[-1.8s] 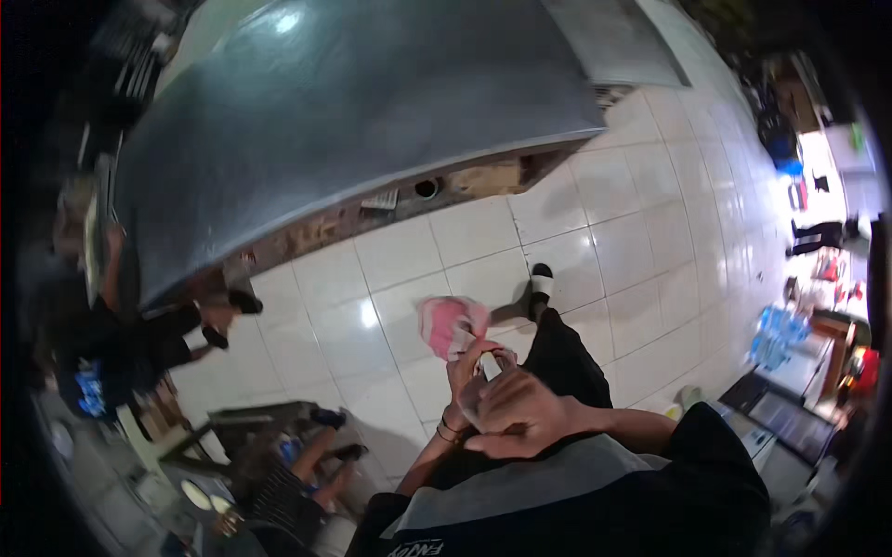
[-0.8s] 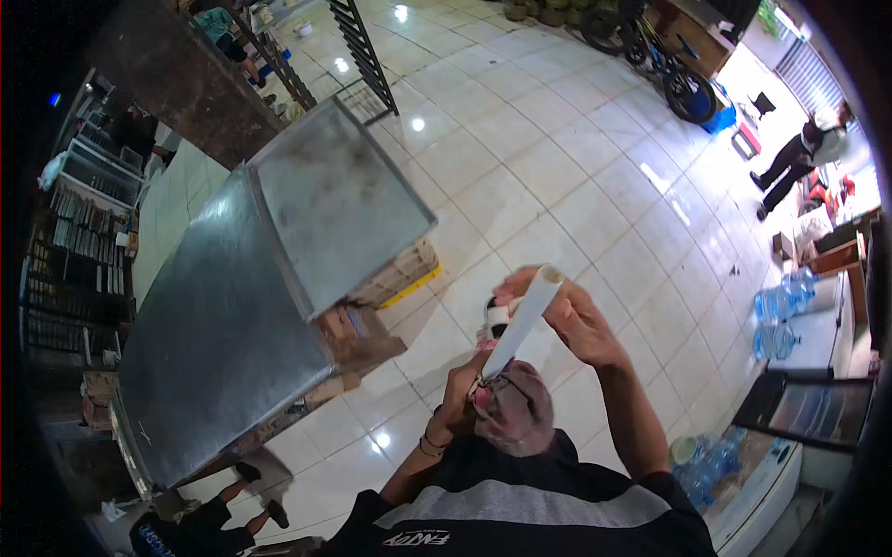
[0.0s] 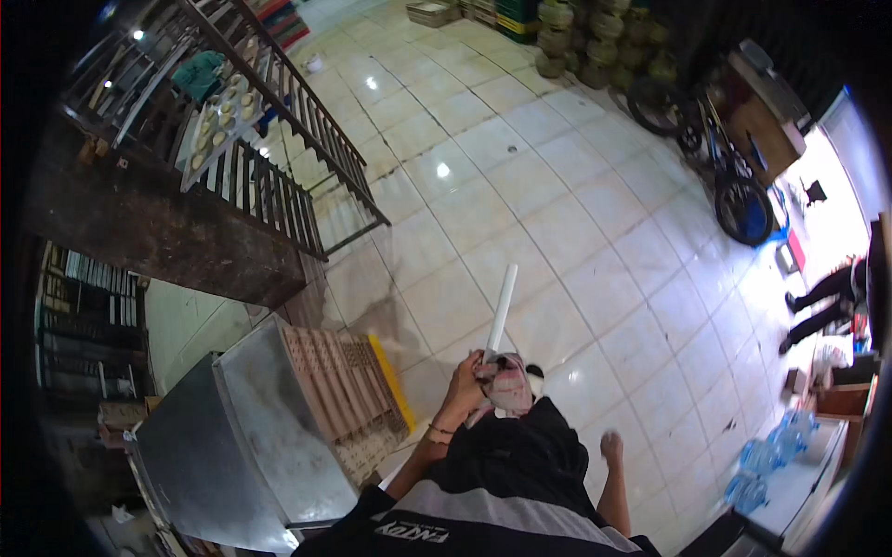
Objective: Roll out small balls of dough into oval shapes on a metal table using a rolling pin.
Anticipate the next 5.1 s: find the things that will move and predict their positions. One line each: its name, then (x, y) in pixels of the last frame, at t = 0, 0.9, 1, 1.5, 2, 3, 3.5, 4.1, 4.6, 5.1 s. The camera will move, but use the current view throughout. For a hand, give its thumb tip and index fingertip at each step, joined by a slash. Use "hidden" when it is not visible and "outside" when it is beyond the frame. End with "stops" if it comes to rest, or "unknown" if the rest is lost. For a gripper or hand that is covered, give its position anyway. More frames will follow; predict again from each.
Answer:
white rolling pin: (500, 316) (452, 58) (446, 42) outside outside outside outside outside outside outside
pink cloth: (507, 386) (459, 76) (454, 60) (405, 7) outside outside outside outside outside outside
left hand: (499, 373)/(491, 357) (456, 76)/(454, 66) (450, 63)/(449, 57) (396, 10)/(393, 11) outside outside outside outside outside outside
right hand: (591, 443)/(595, 441) (457, 73)/(456, 71) (449, 56)/(450, 54) (403, 3)/(408, 3) outside outside outside outside outside outside

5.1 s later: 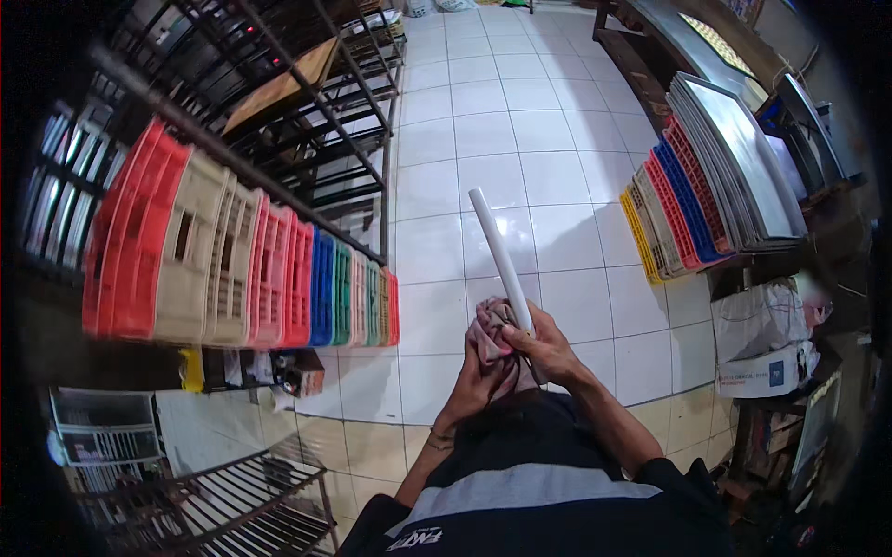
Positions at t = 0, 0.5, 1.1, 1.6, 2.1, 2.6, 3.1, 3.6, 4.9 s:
white rolling pin: (505, 267) (576, 80) (558, 0) outside (671, 1) (709, 26) (714, 33) (717, 38) (683, 34)
pink cloth: (493, 338) (560, 88) (567, 4) outside (685, 1) (714, 22) (748, 95) (752, 116) (747, 113)
left hand: (503, 362)/(480, 318) (550, 141)/(554, 127) (540, 17)/(544, 23) (640, 2)/(643, 7) (671, 5)/(677, 13) (707, 31)/(710, 38) (716, 41)/(714, 47) (718, 44)/(715, 51) (679, 41)/(677, 42)
right hand: (501, 328)/(498, 305) (564, 109)/(561, 117) (561, 25)/(556, 27) (637, 3)/(633, 8) (678, 11)/(676, 13) (713, 40)/(714, 42) (750, 119)/(751, 121) (732, 125)/(740, 134) (730, 70)/(735, 76)

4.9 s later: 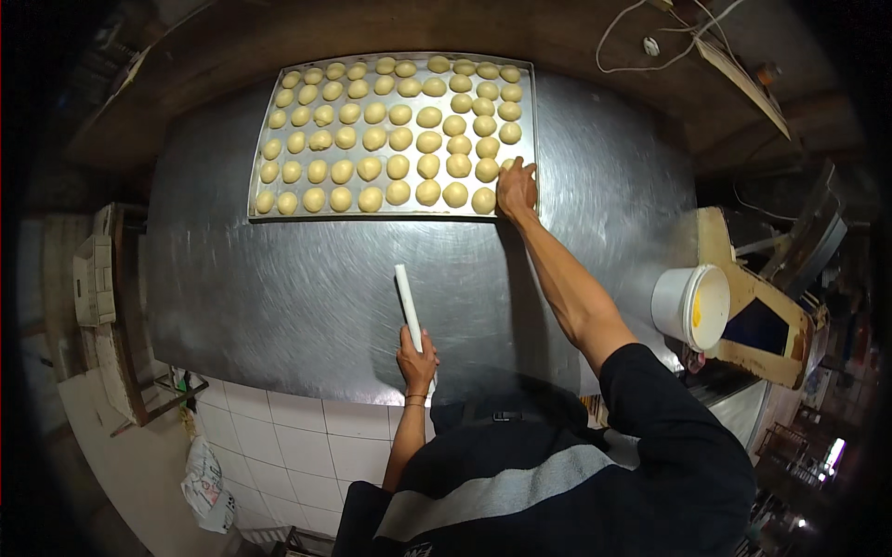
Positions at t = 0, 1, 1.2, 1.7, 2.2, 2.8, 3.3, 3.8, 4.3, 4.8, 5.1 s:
white rolling pin: (414, 323) (497, 319) (468, 325) (456, 317) (489, 337) (488, 373) (465, 263) stops
piece of dough: hidden (546, 328) (536, 333) (506, 345) (505, 340) (505, 340) (522, 346) (627, 349) (618, 359) (619, 352) (619, 352)
piece of dough: hidden (498, 343) (487, 351) (477, 342) (477, 342) (477, 342) (477, 342) (477, 342) (477, 342) (477, 339) (519, 359)
left hand: (425, 331)/(422, 331) (490, 340)/(491, 326) (479, 343)/(475, 332) (457, 339)/(448, 326) (472, 331)/(462, 296) (445, 378)/(450, 362) (439, 321)/(435, 302) (566, 336)/(572, 326) (619, 343)/(620, 337) (413, 341)/(417, 330) (441, 344)/(444, 335)
right hand: (501, 168)/(518, 162) (554, 323)/(562, 306) (537, 333)/(542, 317) (507, 347)/(523, 314) (515, 333)/(527, 306) (532, 387)/(533, 366) (530, 377)/(530, 364) (626, 371)/(626, 360) (610, 386)/(607, 374) (477, 365)/(470, 353) (520, 384)/(520, 374)

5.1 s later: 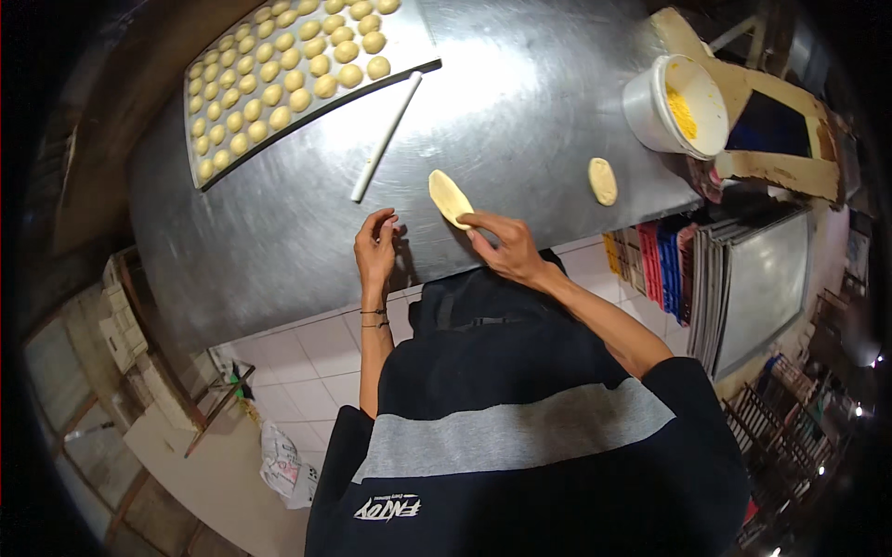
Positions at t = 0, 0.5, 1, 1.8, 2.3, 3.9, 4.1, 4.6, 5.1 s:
white rolling pin: (386, 136) (386, 136) (386, 136) (333, 182) (334, 174) (443, 207) (439, 196) (395, 200) (377, 146)
piece of dough: (450, 199) (583, 177) (581, 192) stops
piece of dough: (378, 67) (378, 67) (378, 67) (404, 150) (422, 207) (464, 207) (464, 207) (464, 207) (528, 227)
piece of dough: (350, 75) (350, 75) (350, 75) (355, 77) (401, 185) (421, 224) stops
left hand: (386, 219)/(390, 210) (544, 164)/(548, 157) (568, 171)/(569, 165) (356, 212)/(350, 217) (359, 204)/(357, 212) (414, 199)/(384, 170) (395, 181)/(365, 158) (377, 253)/(366, 241) (435, 208)/(434, 186)
right hand: (472, 232)/(466, 220) (594, 208)/(585, 191) (588, 238)/(578, 228) (363, 76)/(360, 56) (403, 188)/(413, 169) (467, 185)/(468, 152) (469, 160)/(474, 127) (497, 239)/(492, 214) (545, 237)/(542, 227)

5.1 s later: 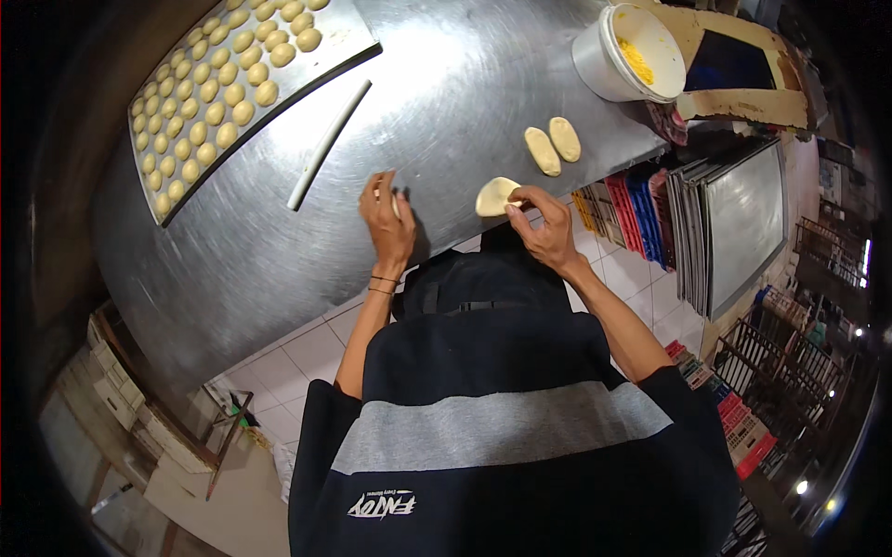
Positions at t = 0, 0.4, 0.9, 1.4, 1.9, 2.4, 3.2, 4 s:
white rolling pin: (328, 145) (328, 145) (328, 145) (328, 145) (328, 145) (328, 145) (315, 158) (329, 189)
piece of dough: (496, 196) (516, 157) stops
piece of dough: (386, 214) (386, 214) (386, 214) (383, 210) (496, 188) (495, 176) (488, 178) (488, 178)
piece of dough: (308, 40) (308, 40) (308, 40) (308, 40) (308, 40) (308, 40) (308, 40) (393, 219)
piece of dough: (301, 24) (301, 24) (301, 24) (301, 24) (301, 24) (301, 24) (301, 24) (356, 203)
left hand: (397, 195)/(392, 173) (500, 143)/(502, 131) (493, 141)/(493, 135) (323, 215)/(329, 207) (415, 166)/(423, 161) (482, 159)/(482, 155) (316, 188)/(310, 188) (339, 204)/(332, 198)
right hand: (515, 204)/(510, 194) (534, 181)/(521, 167) (534, 215)/(518, 200) (400, 232)/(388, 227) (502, 201)/(498, 186) (509, 204)/(503, 192) (357, 69)/(347, 62) (401, 225)/(364, 202)

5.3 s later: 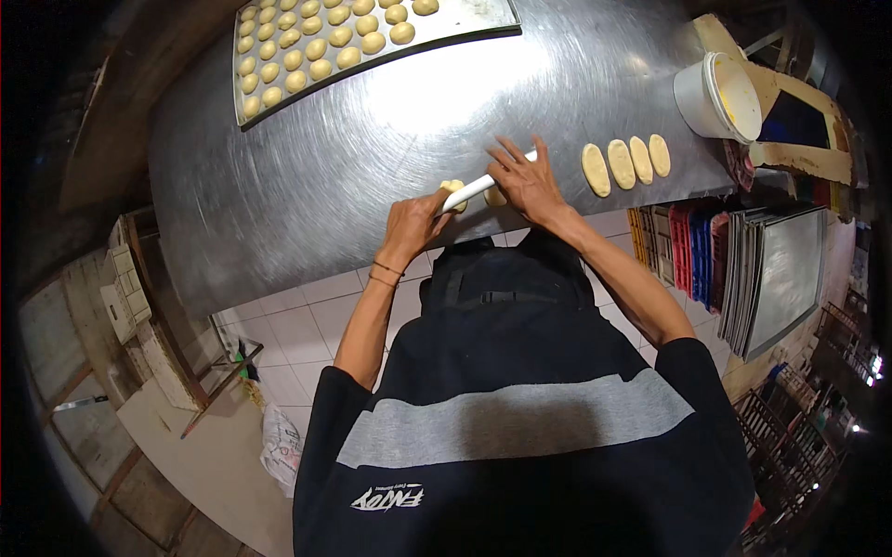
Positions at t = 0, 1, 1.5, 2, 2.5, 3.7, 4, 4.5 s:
white rolling pin: (477, 187) (449, 180) (439, 95) (455, 104) (454, 94) (543, 113) (543, 113) (411, 116)
piece of dough: (495, 195) (495, 195) (564, 157) (574, 117) stops
piece of dough: (453, 195) (453, 195) (453, 195) (453, 195) (453, 195) (604, 102) (606, 109) (598, 101)
left hand: (445, 215)/(445, 189) (415, 219)/(410, 206) (432, 137)/(425, 117) (567, 110)/(570, 101) (442, 134)/(451, 108) (582, 96)/(579, 92) (573, 92)/(571, 86) (419, 180)/(407, 175)
right hand: (507, 180)/(487, 160) (537, 215)/(539, 188) (575, 171)/(572, 156) (584, 141)/(575, 131) (493, 219)/(481, 204) (604, 132)/(597, 119) (608, 163)/(600, 145) (514, 107)/(496, 98)

